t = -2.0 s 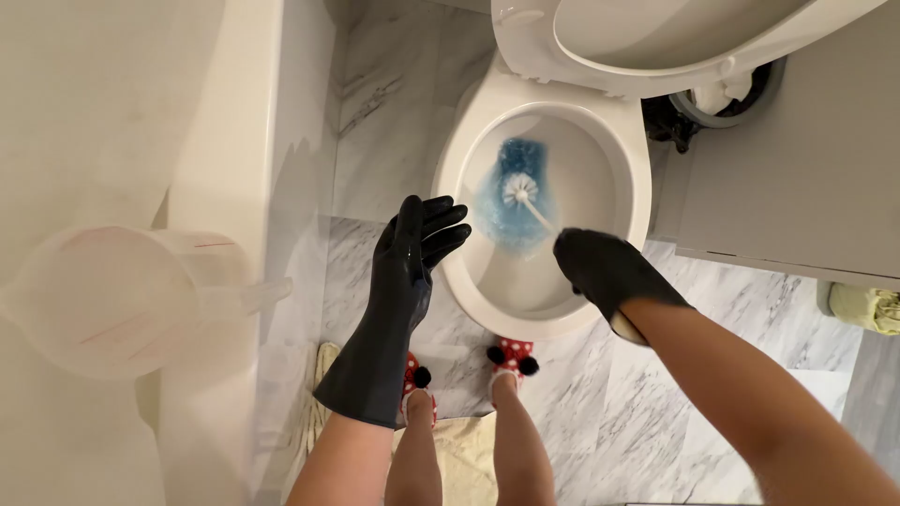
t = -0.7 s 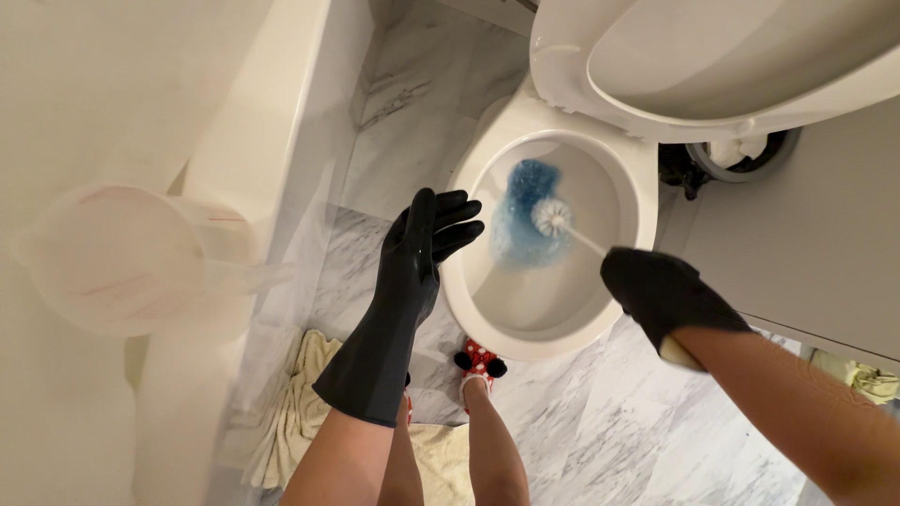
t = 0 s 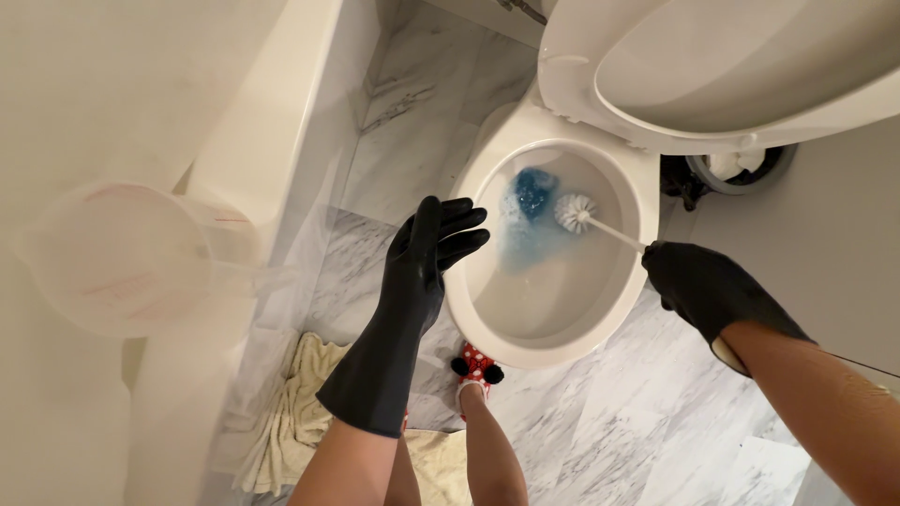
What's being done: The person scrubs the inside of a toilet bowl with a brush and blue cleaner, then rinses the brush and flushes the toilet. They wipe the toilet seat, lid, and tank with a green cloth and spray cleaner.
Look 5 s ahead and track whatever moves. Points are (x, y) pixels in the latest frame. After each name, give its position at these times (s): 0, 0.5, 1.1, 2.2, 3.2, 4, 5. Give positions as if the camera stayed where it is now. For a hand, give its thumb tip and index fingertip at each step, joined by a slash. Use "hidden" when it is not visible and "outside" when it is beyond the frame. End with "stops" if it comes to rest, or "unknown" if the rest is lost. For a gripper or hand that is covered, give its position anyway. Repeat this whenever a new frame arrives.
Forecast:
white toilet brush: (602, 228) (557, 205) (554, 192) (575, 189) (567, 177) (568, 175) (542, 177)
right hand: (642, 254)/(637, 272) (577, 234)/(578, 244) (578, 250)/(582, 241) (619, 206)/(599, 214) (613, 190)/(604, 197) (609, 192)/(602, 198) (545, 198)/(542, 204)

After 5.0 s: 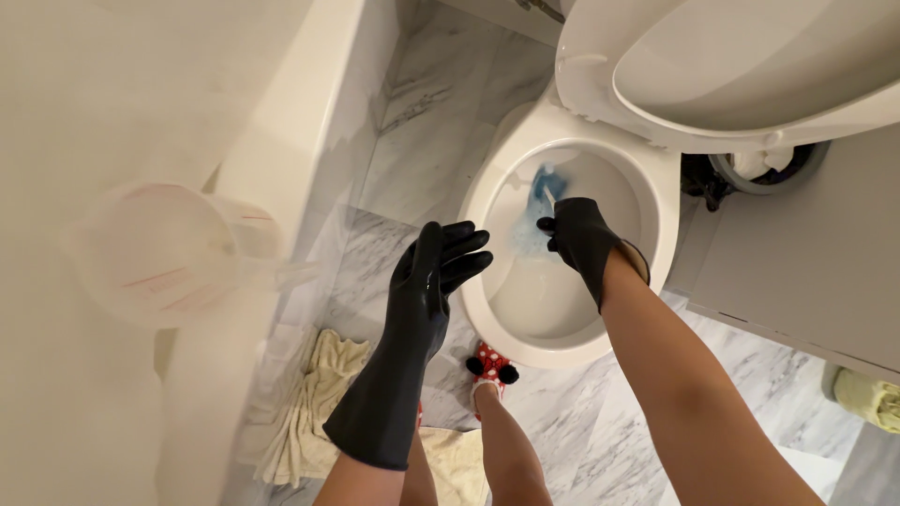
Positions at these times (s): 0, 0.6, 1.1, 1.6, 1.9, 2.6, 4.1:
white toilet brush: (548, 198) (544, 188) (532, 220) (536, 248) (545, 228) (550, 237) (537, 227)
right hand: (551, 219)/(548, 225) (550, 236)/(540, 229) (541, 262)/(539, 261) (550, 282)/(551, 313) (549, 255)/(546, 257) (571, 271)/(564, 269) (541, 271)/(542, 267)

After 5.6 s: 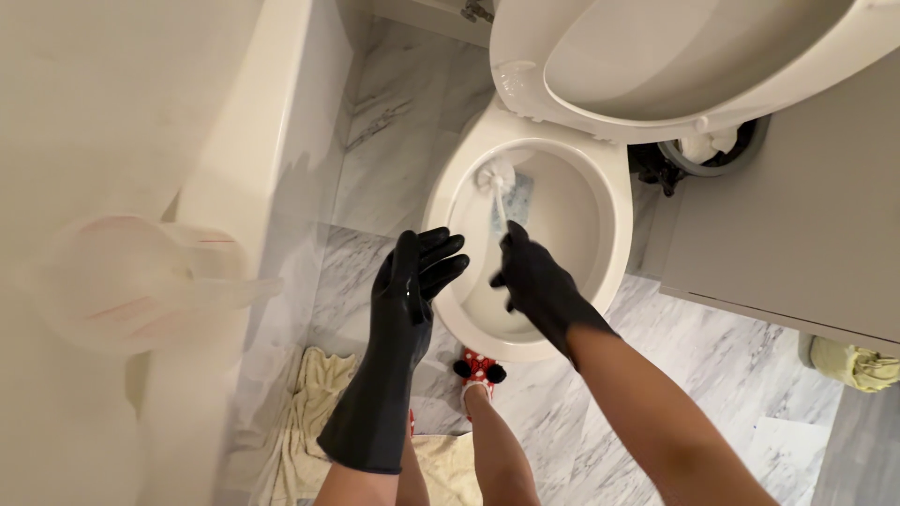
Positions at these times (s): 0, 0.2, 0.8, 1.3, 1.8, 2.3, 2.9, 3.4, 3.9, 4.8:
white toilet brush: (499, 201) (511, 264) (531, 228) (528, 217) (529, 219) (552, 218) (544, 225) (539, 232) (538, 228) (541, 245)
left hand: (403, 239)/(437, 236) (401, 238)/(436, 234) (399, 241)/(434, 235) (400, 240)/(435, 234) (400, 237)/(437, 231) (400, 237)/(439, 230) (398, 226)/(432, 221) outside outside outside
right hand: (505, 243)/(496, 275) (532, 289)/(539, 343) (543, 251)/(544, 265) (544, 271)/(533, 263) (572, 260)/(559, 253) (581, 245)/(578, 239) (558, 251)/(552, 248) (558, 248)/(554, 262) (556, 256)/(550, 270) (564, 286)/(551, 281)

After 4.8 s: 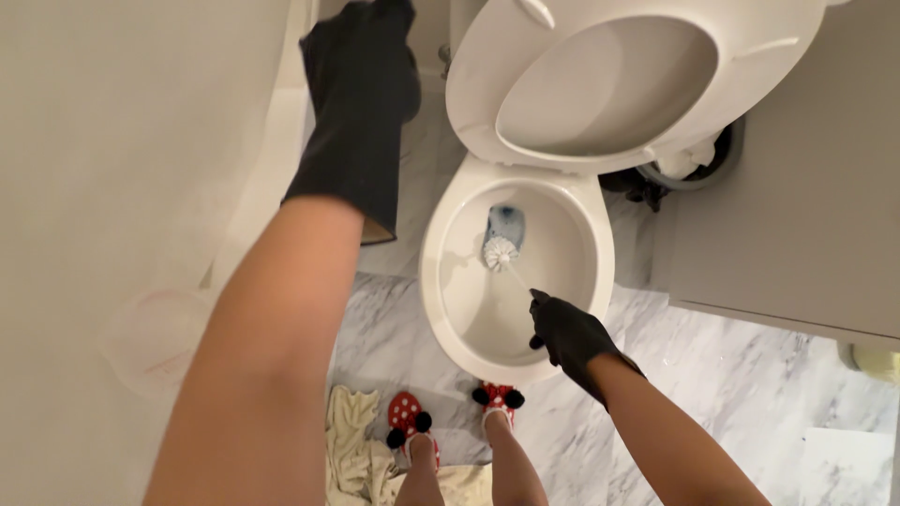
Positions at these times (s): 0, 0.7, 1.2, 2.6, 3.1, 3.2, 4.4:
white toilet brush: (513, 271) (489, 294) (488, 316) (507, 246) (489, 229) (494, 225) (507, 252)
translucent plastic measuring jug: (155, 340) (155, 340) (155, 340) (155, 340) (155, 340) (155, 340) (63, 418)
left hand: (398, 59)/(396, 21) (390, 323)/(373, 306) (364, 362)/(365, 345) (355, 362)/(363, 344) (357, 359)/(364, 341) (356, 360)/(362, 341) (288, 306)/(291, 283)
right hand: (538, 307)/(529, 304) (506, 331)/(510, 367) (512, 375)/(506, 355) (522, 288)/(522, 274) (495, 257)/(496, 251) (491, 247)/(493, 246) (531, 287)/(521, 285)

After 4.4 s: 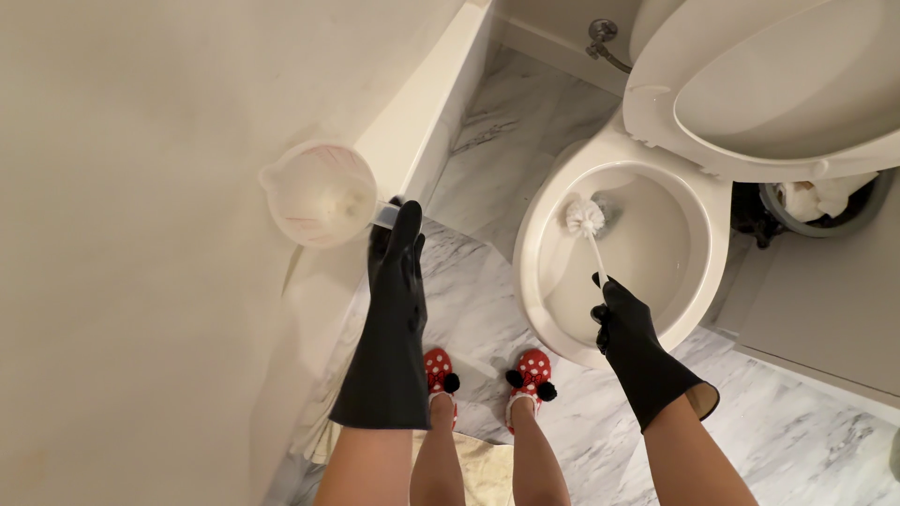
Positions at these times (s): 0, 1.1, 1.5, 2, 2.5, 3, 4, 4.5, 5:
white toilet brush: (593, 246) (596, 249) (596, 257) (602, 258) (599, 264) (597, 270) (592, 283) (591, 293) (597, 297)
translucent plastic measuring jug: (323, 194) (267, 231) (244, 238) (256, 232) (476, 214) (688, 280) (699, 296) (692, 295) (687, 298)
left hand: (407, 216)/(404, 200) (314, 252)/(362, 274) (332, 239)/(380, 271) (342, 238)/(381, 275) (409, 246)/(410, 278) (530, 268)/(509, 294) (558, 278)/(525, 302) (560, 280)/(522, 305) (559, 284)/(519, 307)
right hand: (610, 285)/(594, 282) (610, 288)/(596, 282) (607, 295)/(595, 287) (610, 300)/(598, 291) (606, 304)/(590, 294) (598, 316)/(580, 304) (594, 327)/(571, 317) (596, 336)/(569, 322) (600, 334)/(576, 317)

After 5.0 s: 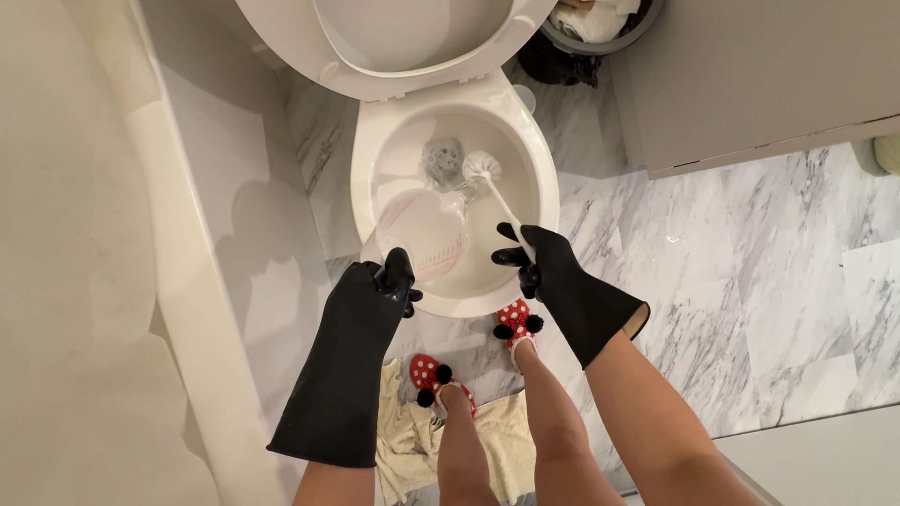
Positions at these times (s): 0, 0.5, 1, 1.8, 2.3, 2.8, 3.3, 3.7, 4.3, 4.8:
white toilet brush: (499, 198) (499, 204) (504, 231) (507, 226) (512, 228) (514, 223) (516, 223) (508, 233) (501, 240) (508, 241)
translucent plastic measuring jug: (419, 236) (417, 238) (409, 241) (406, 239) (399, 237) (395, 238) (395, 235) (392, 222) (396, 213) (394, 208)
left hand: (407, 254)/(403, 294) (408, 254)/(398, 293) (407, 256)/(395, 301) (401, 249)/(386, 284) (397, 244)/(383, 282) (402, 246)/(383, 285) (409, 246)/(388, 279) (409, 228)/(385, 262) (415, 222)/(395, 249) (411, 224)/(396, 251)
right hand: (524, 229)/(500, 229) (523, 232)/(499, 229) (533, 257)/(513, 264) (532, 256)/(518, 261) (543, 251)/(531, 256) (542, 253)/(524, 254) (540, 258)/(518, 255) (539, 263)/(514, 258) (525, 275)/(513, 277) (536, 296)/(527, 275)

